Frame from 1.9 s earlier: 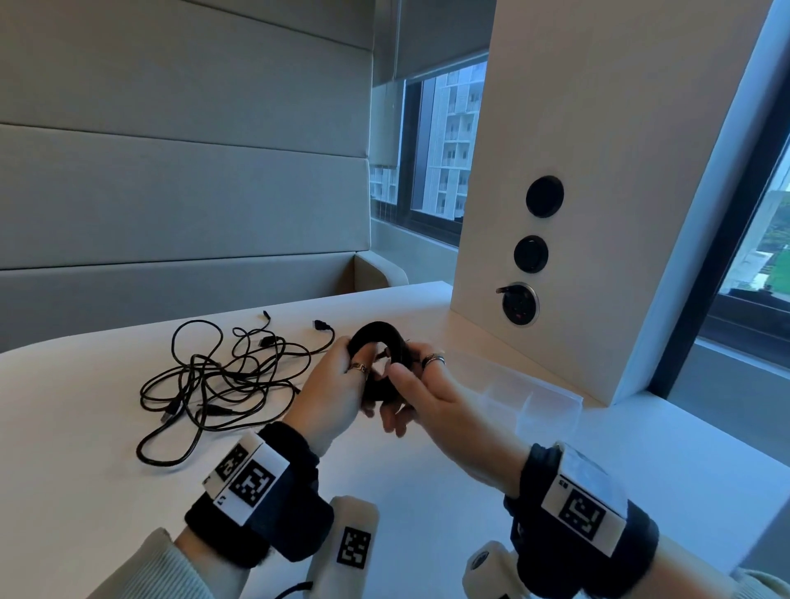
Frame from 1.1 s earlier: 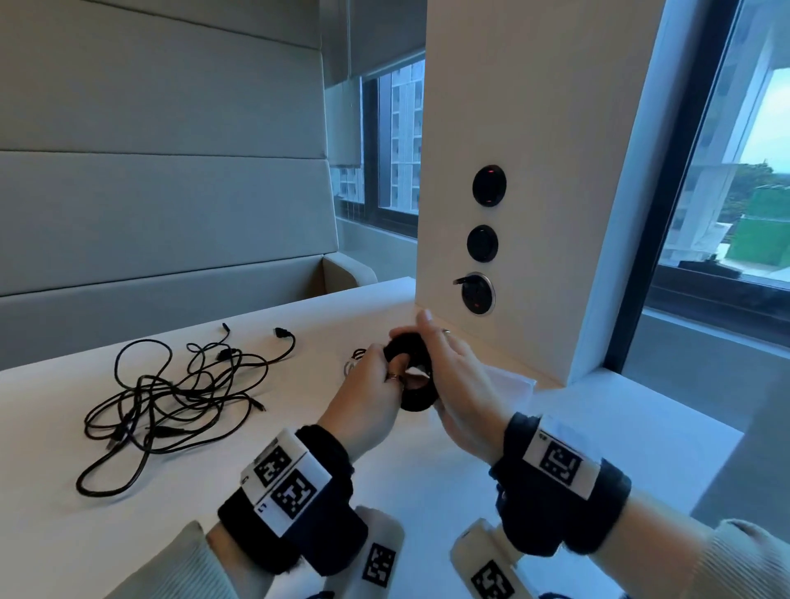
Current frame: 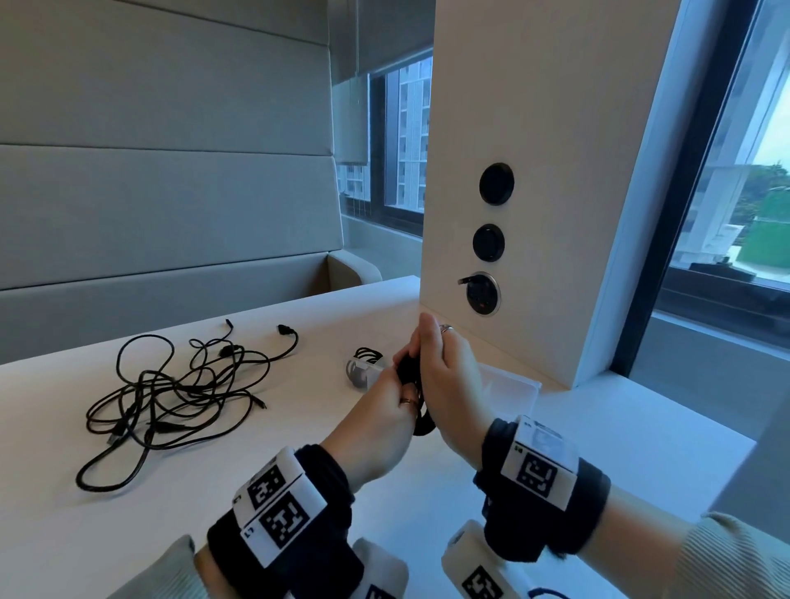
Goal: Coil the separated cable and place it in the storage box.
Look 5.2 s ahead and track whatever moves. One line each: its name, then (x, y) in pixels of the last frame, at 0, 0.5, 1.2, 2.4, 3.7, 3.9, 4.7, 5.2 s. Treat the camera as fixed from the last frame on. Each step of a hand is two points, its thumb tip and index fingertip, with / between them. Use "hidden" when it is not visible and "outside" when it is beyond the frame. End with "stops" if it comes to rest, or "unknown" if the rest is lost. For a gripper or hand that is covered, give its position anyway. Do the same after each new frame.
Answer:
black cable, tightly coiled: (413, 389) (376, 358) (406, 383) (397, 402) hidden hidden (384, 397) (384, 397)
tangled bunch of black cables: (176, 400) (176, 400) (176, 400) (176, 400) (201, 381) (213, 389) (235, 413) (224, 435)
left hand: (412, 371)/(449, 352) (363, 351)/(368, 365) (388, 369)/(382, 374) (405, 400)/(413, 392) (192, 424)/(179, 428) (228, 366)/(223, 373) (188, 431)/(169, 429) (282, 417)/(301, 347)
right hand: (427, 316)/(412, 360) (452, 415)/(444, 380) (463, 432)/(447, 430) (464, 440)/(445, 438) (319, 420)/(323, 411) (265, 405)/(264, 352) (429, 214)/(411, 242) (431, 197)/(420, 234)

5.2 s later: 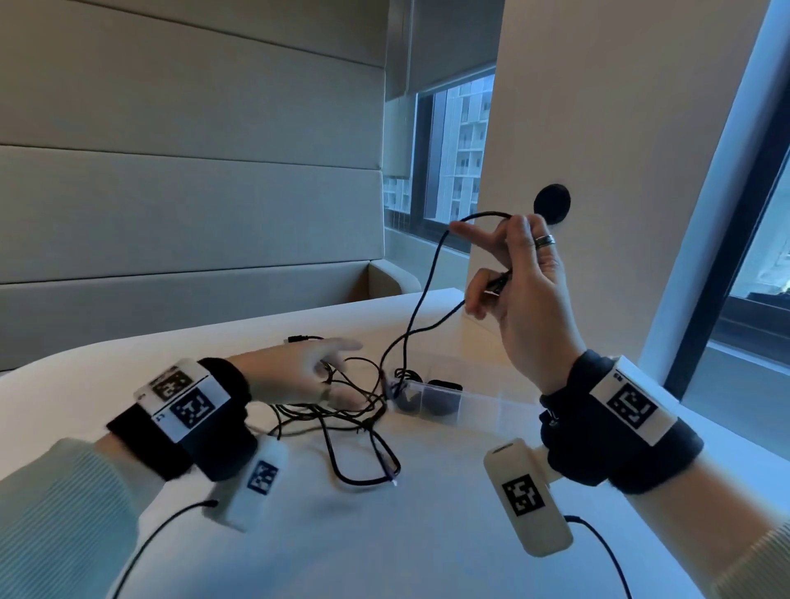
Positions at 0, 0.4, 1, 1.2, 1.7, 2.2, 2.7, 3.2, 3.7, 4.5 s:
black USB cable: (432, 278) (495, 282) (526, 306) (481, 396) (437, 311) (550, 278) (431, 379) (519, 379) (515, 344) (458, 394)
tangled bunch of black cables: (342, 408) (345, 399) (335, 397) (343, 401) (336, 399) (306, 376) stops
left hand: (370, 402)/(372, 345) (407, 397)/(400, 413) (316, 403)/(273, 407) (344, 408)/(321, 394) (307, 410)/(315, 407) (273, 383)/(244, 401) (382, 319)/(383, 345) (364, 364)/(345, 394) (361, 325)/(357, 346) (390, 294)/(391, 327)
right hand: (516, 216)/(505, 248) (603, 218)/(588, 239) (656, 255)/(649, 266) (455, 298)/(453, 308) (449, 278)/(457, 311) (661, 245)/(636, 273) (424, 343)/(428, 289) (524, 327)/(566, 367) (551, 313)/(561, 344) (468, 339)/(464, 360)

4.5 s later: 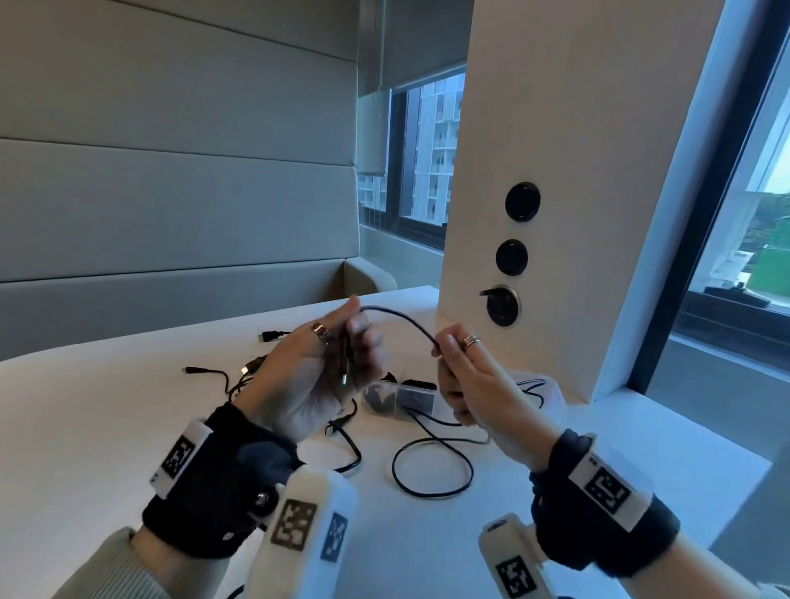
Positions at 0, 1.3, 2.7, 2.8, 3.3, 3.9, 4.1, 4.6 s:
black USB cable: (430, 395) (373, 404) (404, 369) (405, 372) (401, 369) (391, 380) (399, 366) (396, 375)
left hand: (358, 294)/(358, 329) (369, 319)/(384, 301) (401, 368)/(404, 404) (406, 351)/(419, 388) (412, 365)/(406, 400) (394, 371)/(381, 408) (422, 368)/(430, 375) (418, 381)/(403, 407)
right hand: (440, 338)/(436, 360) (372, 428)/(365, 427) (420, 332)/(422, 344) (425, 328)/(424, 339) (432, 332)/(425, 341) (429, 336)/(424, 343) (422, 347)/(419, 350) (432, 328)/(429, 333)

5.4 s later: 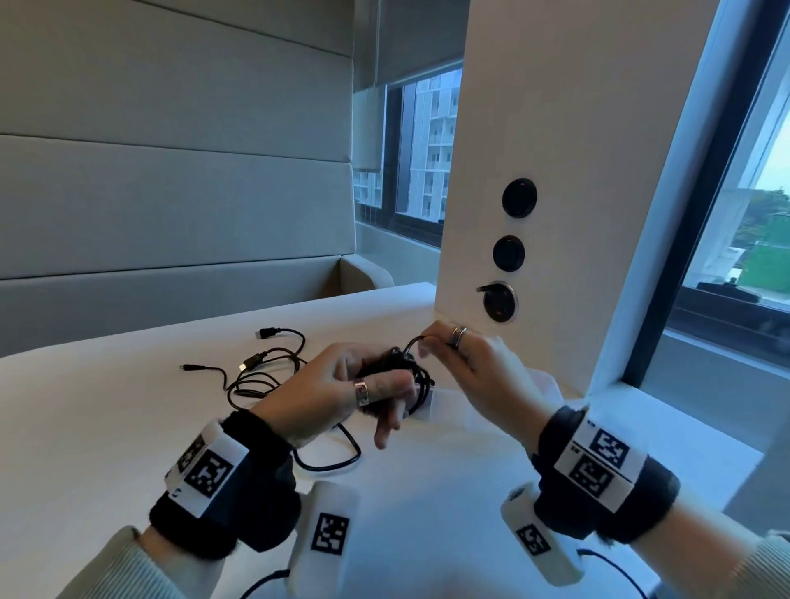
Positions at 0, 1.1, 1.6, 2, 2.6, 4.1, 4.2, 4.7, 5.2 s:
black USB cable: (402, 378) (391, 361) (386, 358) (385, 358) (397, 368) (392, 369) (393, 372) (401, 372) (396, 378)
left hand: (422, 380)/(413, 396) (406, 358)/(398, 363) (400, 340)/(391, 357) (396, 333)/(388, 357) (390, 356)/(411, 358) (386, 336)/(394, 358) (385, 339)/(404, 356) (394, 340)/(406, 358) (398, 356)/(394, 367)
right hand: (423, 340)/(420, 355) (426, 339)/(429, 346) (411, 336)/(410, 339) (399, 326)/(396, 329) (399, 356)/(404, 346) (426, 352)/(412, 361) (423, 362)/(400, 367) (434, 366)/(424, 364) (437, 358)/(421, 361)

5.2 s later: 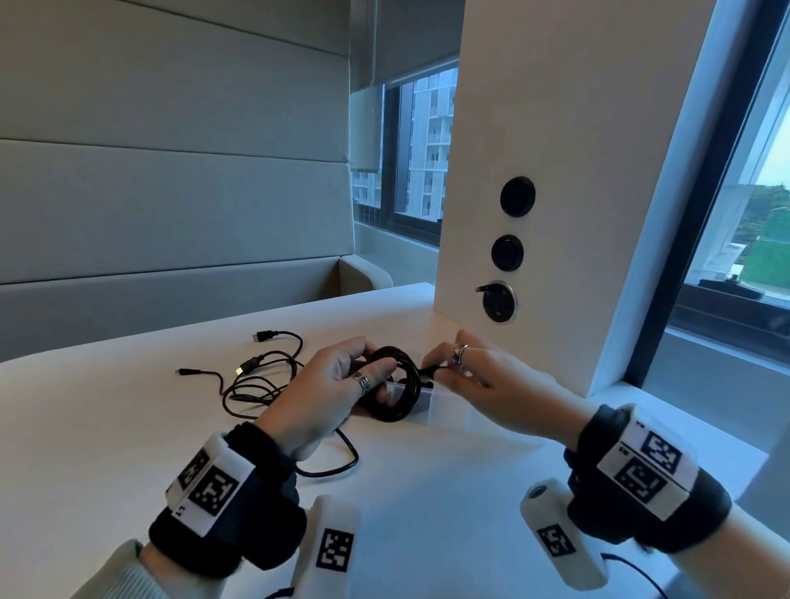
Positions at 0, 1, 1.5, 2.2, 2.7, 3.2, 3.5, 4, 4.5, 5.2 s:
black USB cable: (391, 383) (394, 387) (376, 375) (340, 359) (371, 369) (374, 375) (376, 380) (389, 390) (381, 393) (409, 362)
left hand: (393, 360)/(390, 371) (394, 362)/(399, 370) (374, 362)/(391, 360) (343, 303)/(324, 336) (369, 337)/(379, 363) (365, 329)/(375, 357) (396, 344)/(396, 352) (405, 369)/(411, 369) (387, 330)/(395, 380) (410, 340)/(424, 356)
right hand: (434, 361)/(417, 365) (426, 356)/(409, 360) (430, 380)/(413, 395) (418, 419)/(408, 438) (393, 368)/(400, 365) (403, 352)/(390, 351) (398, 352)/(398, 357) (387, 378)/(382, 353) (398, 395)/(369, 389) (454, 362)/(436, 360)

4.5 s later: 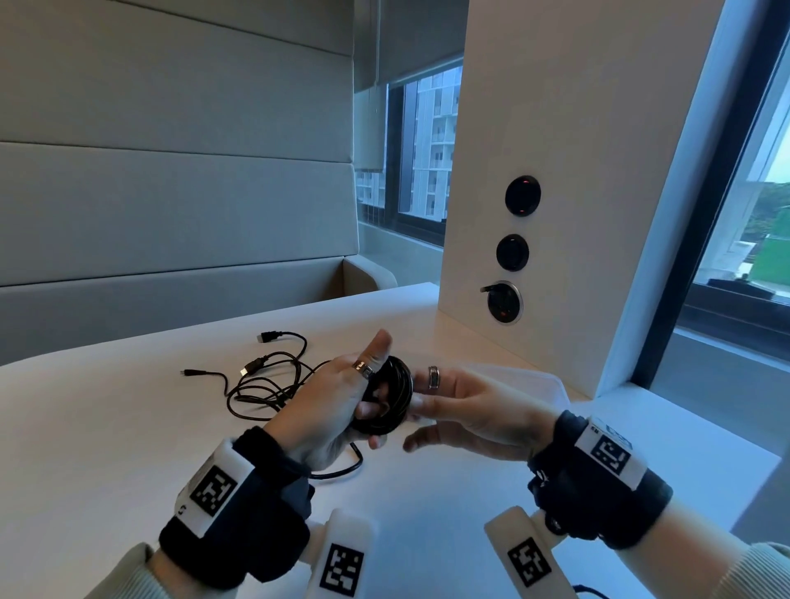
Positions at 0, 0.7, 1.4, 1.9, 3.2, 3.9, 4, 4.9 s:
black USB cable: (385, 395) (414, 364) (455, 360) (461, 366) (470, 399) (477, 413) (479, 418) (478, 421)
tangled bunch of black cables: (268, 384) (268, 384) (268, 384) (268, 384) (268, 384) (268, 384) (268, 384) (302, 409)
left hand: (392, 332)/(399, 383) (415, 342)/(429, 358) (449, 352)/(455, 354) (450, 347)/(461, 359) (464, 387)/(464, 371) (479, 380)/(455, 404) (483, 384)/(456, 409) (321, 372)/(317, 368)
right hand: (403, 397)/(373, 391) (459, 363)/(441, 362) (470, 356)/(460, 357) (467, 360)/(460, 359) (480, 383)/(477, 380) (489, 391)/(490, 396) (483, 385)/(497, 398) (502, 400)/(485, 397)

